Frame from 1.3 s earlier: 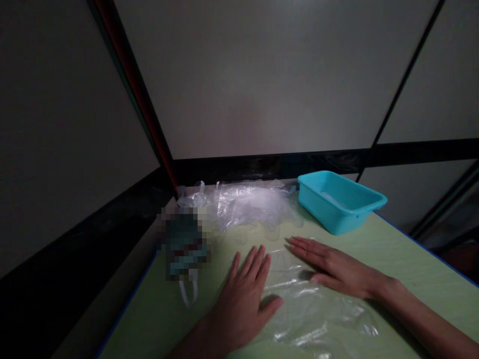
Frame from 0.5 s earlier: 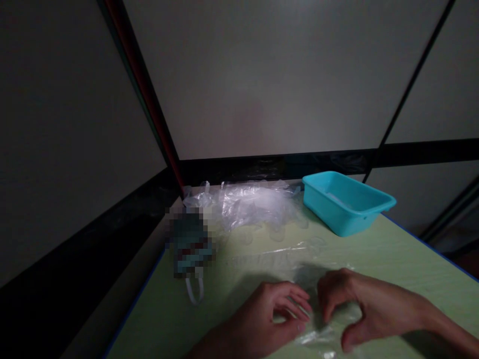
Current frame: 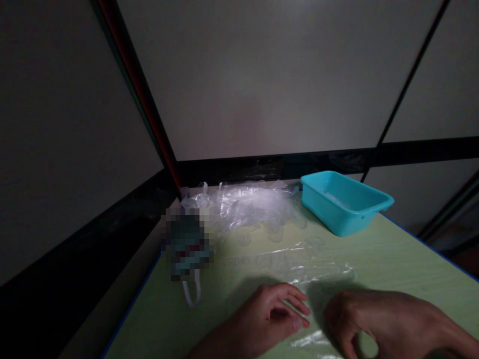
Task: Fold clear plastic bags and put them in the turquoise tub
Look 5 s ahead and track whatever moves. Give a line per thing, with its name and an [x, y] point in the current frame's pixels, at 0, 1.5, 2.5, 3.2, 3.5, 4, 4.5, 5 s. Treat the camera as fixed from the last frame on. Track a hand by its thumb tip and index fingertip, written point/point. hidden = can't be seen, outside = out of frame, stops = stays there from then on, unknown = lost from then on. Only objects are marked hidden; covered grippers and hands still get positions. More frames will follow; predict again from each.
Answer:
left hand: [308, 328]/[311, 308] [312, 334]/[307, 304] [311, 329]/[307, 310] [302, 357]/[309, 300] [299, 353]/[311, 302] [301, 349]/[311, 315] stops
right hand: outside [327, 284]/[326, 282] outside [352, 322]/[349, 317] [353, 327]/[345, 311] outside outside [347, 316]/[345, 312]

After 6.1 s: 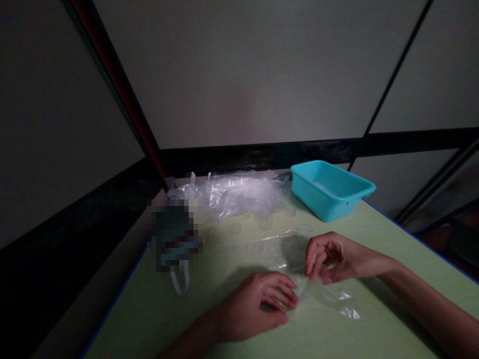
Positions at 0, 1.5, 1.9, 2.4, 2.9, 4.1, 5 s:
clear plastic bag: [293, 273] [293, 271] [292, 269] [294, 273] [292, 275] [276, 277] [284, 288]
left hand: [289, 327]/[296, 295] outside/[317, 304] outside/[318, 314] [288, 324]/[296, 300] [294, 343]/[300, 316] [303, 355]/[325, 341] [243, 251]/[252, 238]
right hand: [327, 293]/[311, 269] [298, 265]/[286, 237] [300, 261]/[287, 234] [299, 256]/[288, 245] [298, 262]/[285, 245] [289, 299]/[262, 280] [299, 249]/[283, 237]

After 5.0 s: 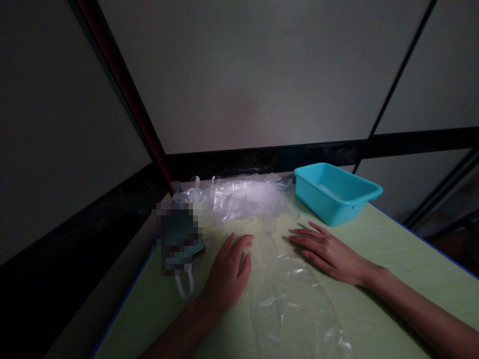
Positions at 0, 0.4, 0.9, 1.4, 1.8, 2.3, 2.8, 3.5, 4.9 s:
clear plastic bag: [288, 294] [287, 295] [292, 295] [291, 296] [285, 291] [283, 290] [284, 284] [284, 274] [279, 267]
left hand: [247, 255]/[255, 242] [246, 250]/[249, 237] [268, 257]/[286, 265] [259, 251]/[284, 261] [265, 253]/[286, 267] [268, 257]/[287, 272] [258, 253]/[290, 274] unknown
right hand: [304, 254]/[287, 241] [305, 249]/[291, 240] [302, 259]/[313, 285] [307, 295]/[313, 301] outside outside [304, 298]/[307, 296] [315, 274]/[309, 283] [301, 256]/[297, 265]

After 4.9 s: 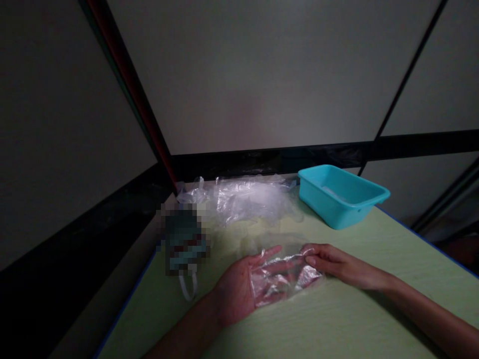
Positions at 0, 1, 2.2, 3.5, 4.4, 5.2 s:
clear plastic bag: [283, 270] [284, 270] [285, 271] [300, 306] [300, 309] [301, 311]
left hand: [267, 256]/[281, 250] [262, 255]/[274, 241] [252, 266]/[246, 222] [255, 268]/[311, 302] [268, 309]/[282, 253] [277, 341]/[287, 264]
right hand: [306, 260]/[302, 269] [315, 278]/[298, 251] [309, 259]/[297, 239] [324, 258]/[323, 268] [319, 273]/[329, 280] [320, 273]/[331, 283]

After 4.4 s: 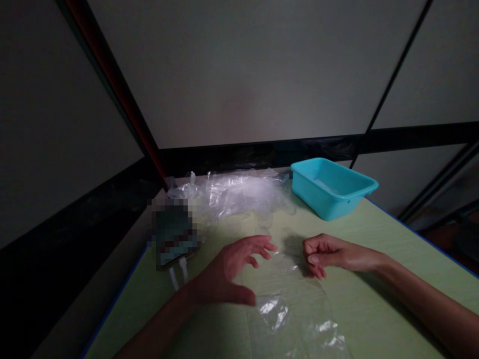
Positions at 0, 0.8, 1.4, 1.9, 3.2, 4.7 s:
left hand: [257, 299]/[273, 245] [268, 329]/[278, 255] [271, 294]/[279, 261] [269, 325]/[279, 262] [257, 266]/[294, 268] [260, 252]/[303, 276]
right hand: [308, 263]/[318, 269] [309, 263]/[320, 272] [308, 272]/[318, 277] [351, 330]/[338, 319] [326, 254]/[337, 285] unknown

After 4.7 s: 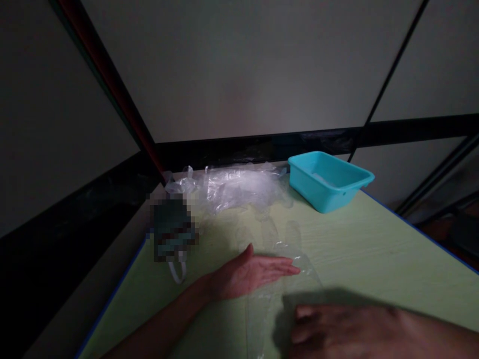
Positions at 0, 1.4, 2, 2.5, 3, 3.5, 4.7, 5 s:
clear plastic bag: [283, 291] [280, 258] [273, 250] [274, 248] [274, 247] [271, 245] stops
left hand: [255, 242]/[297, 264] [263, 245]/[286, 250] [256, 231]/[273, 231] [259, 241]/[261, 222] [253, 242]/[233, 206] [249, 244]/[236, 207] [279, 294]/[293, 259] [280, 295]/[292, 259]

